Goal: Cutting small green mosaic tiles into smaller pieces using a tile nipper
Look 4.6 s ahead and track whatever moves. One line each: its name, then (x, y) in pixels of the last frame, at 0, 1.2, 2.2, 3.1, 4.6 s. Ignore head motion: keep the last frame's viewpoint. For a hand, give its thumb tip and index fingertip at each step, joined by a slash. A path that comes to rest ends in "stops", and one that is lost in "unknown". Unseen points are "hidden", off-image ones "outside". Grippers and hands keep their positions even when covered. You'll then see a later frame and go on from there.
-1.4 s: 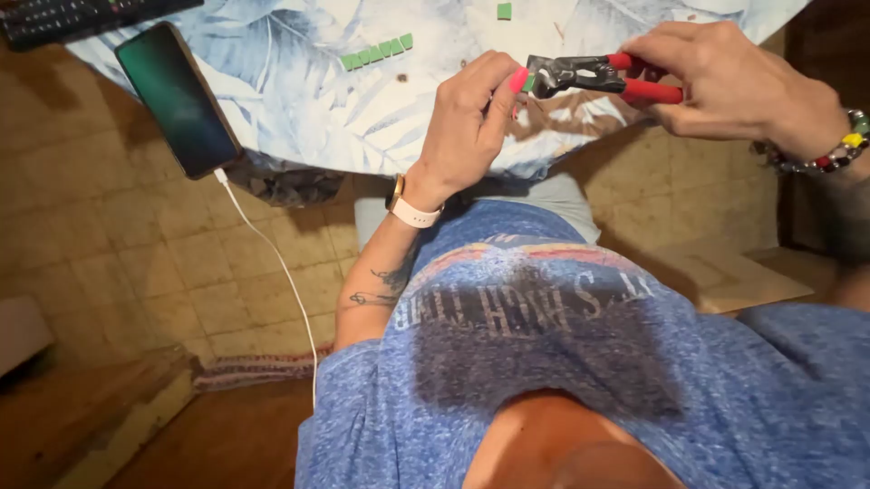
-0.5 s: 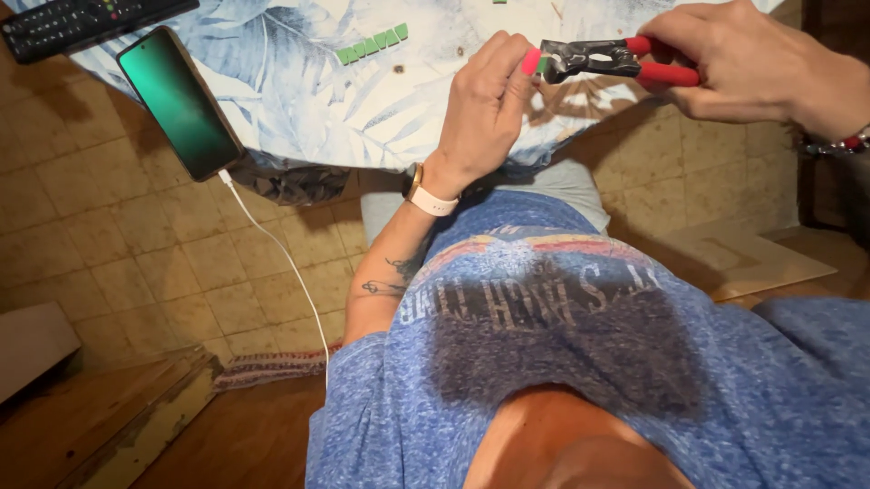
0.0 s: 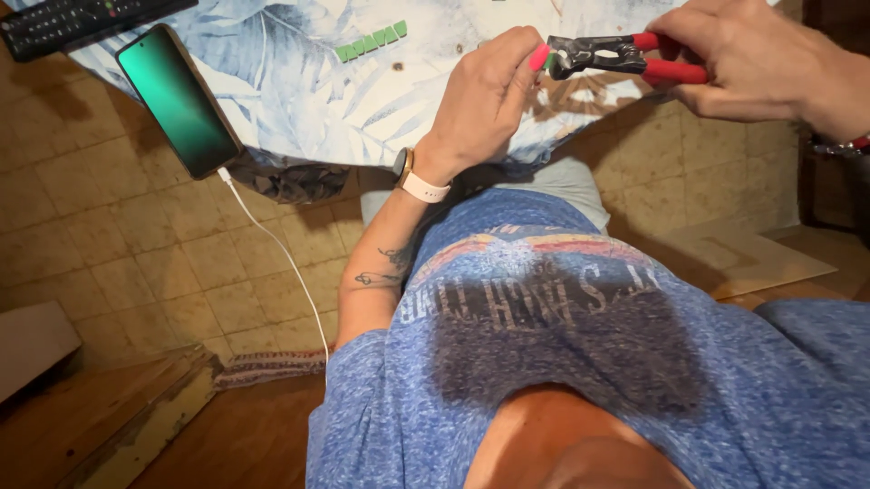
red-handled tile nipper: (618, 56) (638, 51) (648, 40) outside (601, 2)
small green mosaic tile: (549, 61) (572, 58) hidden (497, 106) hidden
left hand: (540, 54)/(529, 77) (566, 53)/(557, 74) (570, 47)/(566, 63) unknown
right hand: (670, 84)/(660, 42) (691, 81)/(676, 47) (707, 74)/(700, 52) (653, 16)/(621, 14) (563, 59)/(565, 36)

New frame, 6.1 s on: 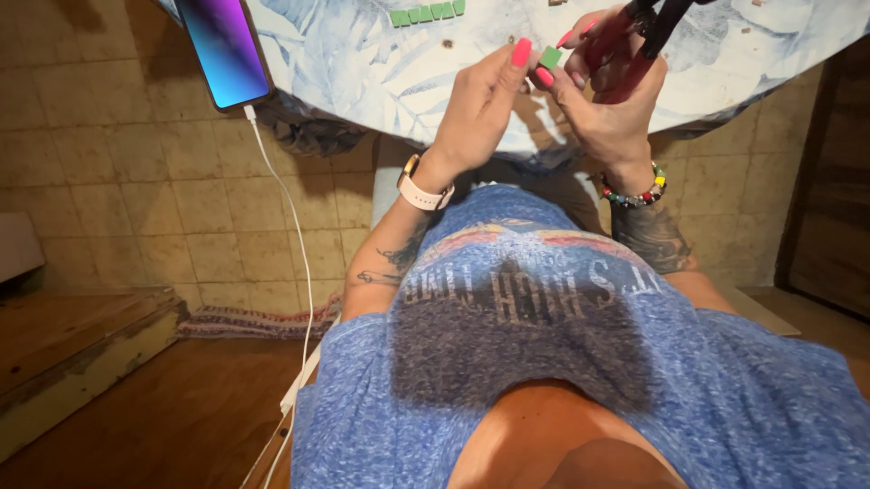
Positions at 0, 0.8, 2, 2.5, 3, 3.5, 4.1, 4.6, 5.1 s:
red-handled tile nipper: (647, 30) (655, 42) (623, 75) (630, 72) (636, 65) (636, 55) (639, 61) (638, 73) (635, 74)
small green mosaic tile: (549, 57) (548, 55) (565, 56) (571, 57) (572, 53) (574, 50) (574, 52) (565, 57) (578, 58)
left hand: (522, 56)/(544, 85) (545, 50)/(550, 86) (554, 50)/(551, 67) (559, 51)/(546, 74) (568, 58)/(547, 70) (567, 48)/(563, 55) (567, 51)/(565, 65) (562, 58)/(564, 82) (573, 53)/(565, 69)
right hand: (543, 62)/(580, 40) (585, 78)/(599, 54) (650, 106)/(654, 85) (659, 108)/(660, 85) (652, 103)/(674, 78) (664, 91)/(671, 39) (662, 95)/(672, 47) (666, 117)/(665, 66) (670, 121)/(664, 68)

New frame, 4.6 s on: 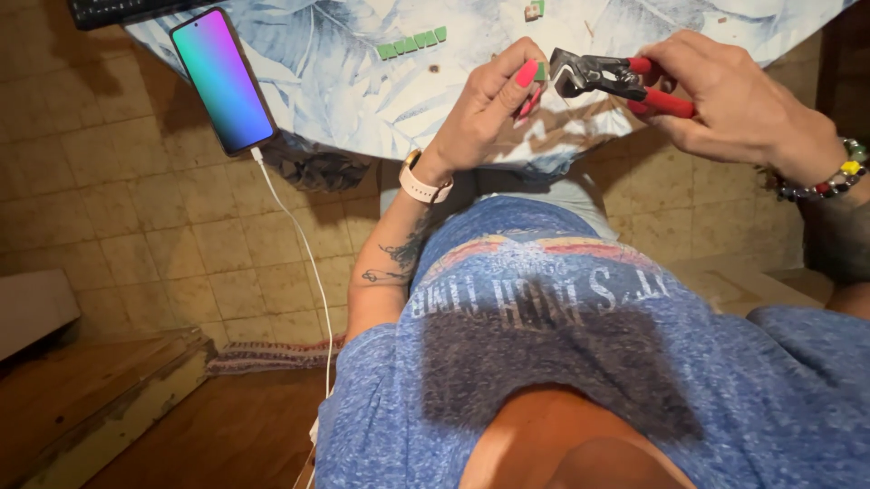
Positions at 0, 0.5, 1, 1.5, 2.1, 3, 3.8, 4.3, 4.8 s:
red-handled tile nipper: (616, 77) (614, 78) (611, 74) (617, 73) (614, 72) (664, 41) (604, 60) (603, 62) (581, 59)
small green mosaic tile: (540, 72) (552, 70) (545, 70) (550, 70) (548, 69) (545, 71) (539, 103) (527, 94) (513, 51)
left hand: (533, 75)/(540, 96) (543, 69)/(540, 84) (532, 68)/(531, 81) (538, 66)/(534, 84) (538, 64)/(538, 78) (538, 69)/(534, 96) (526, 97)/(527, 135) (517, 94)/(526, 121) (496, 52)/(502, 75)
right hand: (649, 115)/(641, 67) (654, 118)/(641, 69) (651, 109)/(642, 74) (653, 112)/(650, 79) (646, 105)/(637, 60) (630, 69)/(633, 60) (542, 104)/(556, 73) (580, 104)/(573, 86) (614, 87)/(608, 64)

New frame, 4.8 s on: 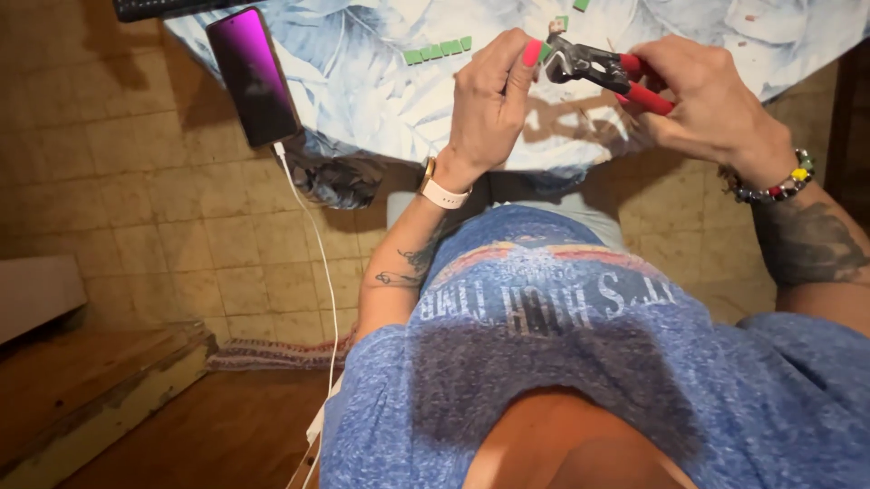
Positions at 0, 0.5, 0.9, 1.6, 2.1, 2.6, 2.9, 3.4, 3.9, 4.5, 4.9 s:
red-handled tile nipper: (606, 69) (606, 74) (617, 83) (625, 84) (636, 92) (633, 93) (635, 96) (632, 93) (634, 95) stops
small green mosaic tile: (545, 53) (549, 60) (553, 72) (570, 75) (570, 83) (573, 86) (575, 91) (573, 87) (576, 91) stops
left hand: (530, 52)/(532, 78) (538, 61)/(533, 72) (542, 70)/(541, 95) (559, 72)/(552, 94) (559, 82)/(558, 107) (565, 85)/(548, 105) (564, 87)/(549, 108) (562, 85)/(554, 98) (567, 87)/(552, 104) (564, 93)/(559, 108) (567, 94)/(558, 110)
right hand: (638, 98)/(633, 75) (632, 105)/(632, 65) (648, 110)/(644, 86) (656, 114)/(656, 76) (659, 125)/(669, 97) (669, 121)/(669, 86) (674, 128)/(672, 99) (678, 130)/(662, 78) (675, 130)/(662, 89) (683, 131)/(663, 98) (681, 129)/(664, 103)

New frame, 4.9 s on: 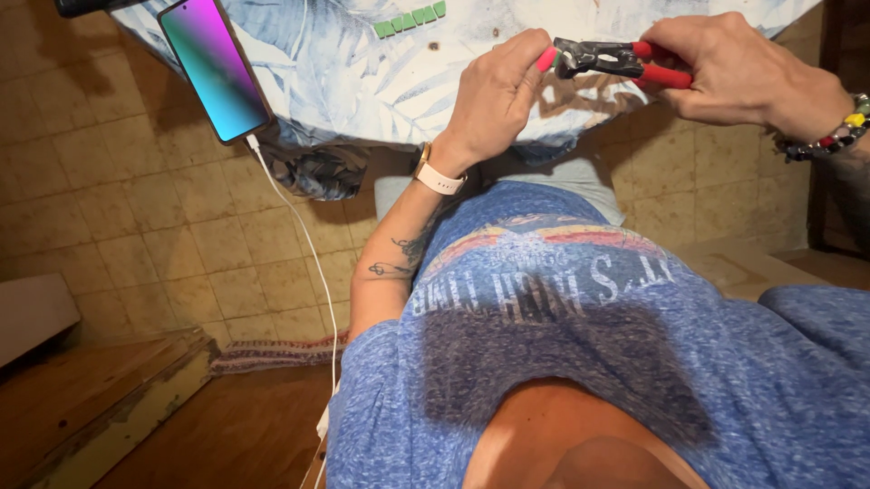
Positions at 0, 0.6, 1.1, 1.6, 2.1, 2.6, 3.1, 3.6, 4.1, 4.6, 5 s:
right hand: (670, 86)/(650, 59) (663, 82)/(654, 64) (665, 93)/(639, 46) (670, 92)/(644, 44) (668, 86)/(656, 59) (667, 93)/(643, 42) (662, 92)/(647, 51) (664, 86)/(655, 64) (669, 91)/(645, 44) (665, 89)/(652, 56) (669, 92)/(646, 49)

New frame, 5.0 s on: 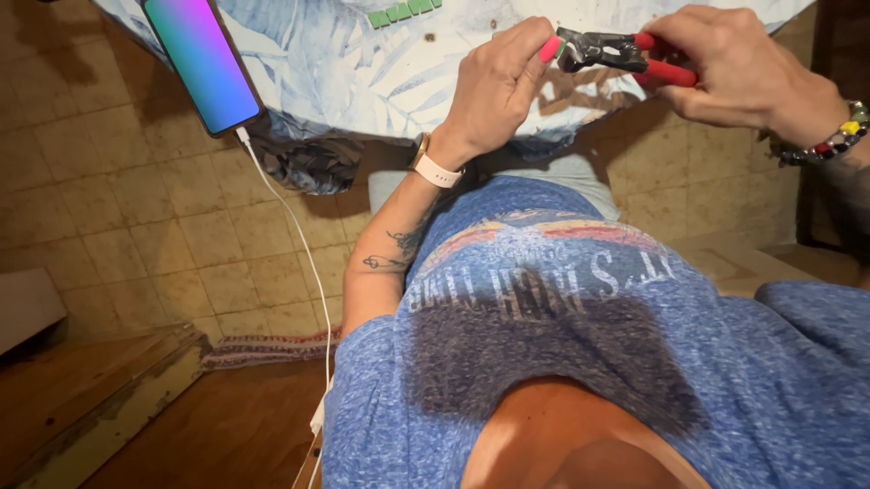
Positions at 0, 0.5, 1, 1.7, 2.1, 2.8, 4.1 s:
right hand: (669, 86)/(647, 41) (671, 81)/(663, 58) (665, 79)/(649, 36) (665, 77)/(652, 38) (669, 81)/(652, 42) (666, 75)/(652, 36) (656, 86)/(649, 45)

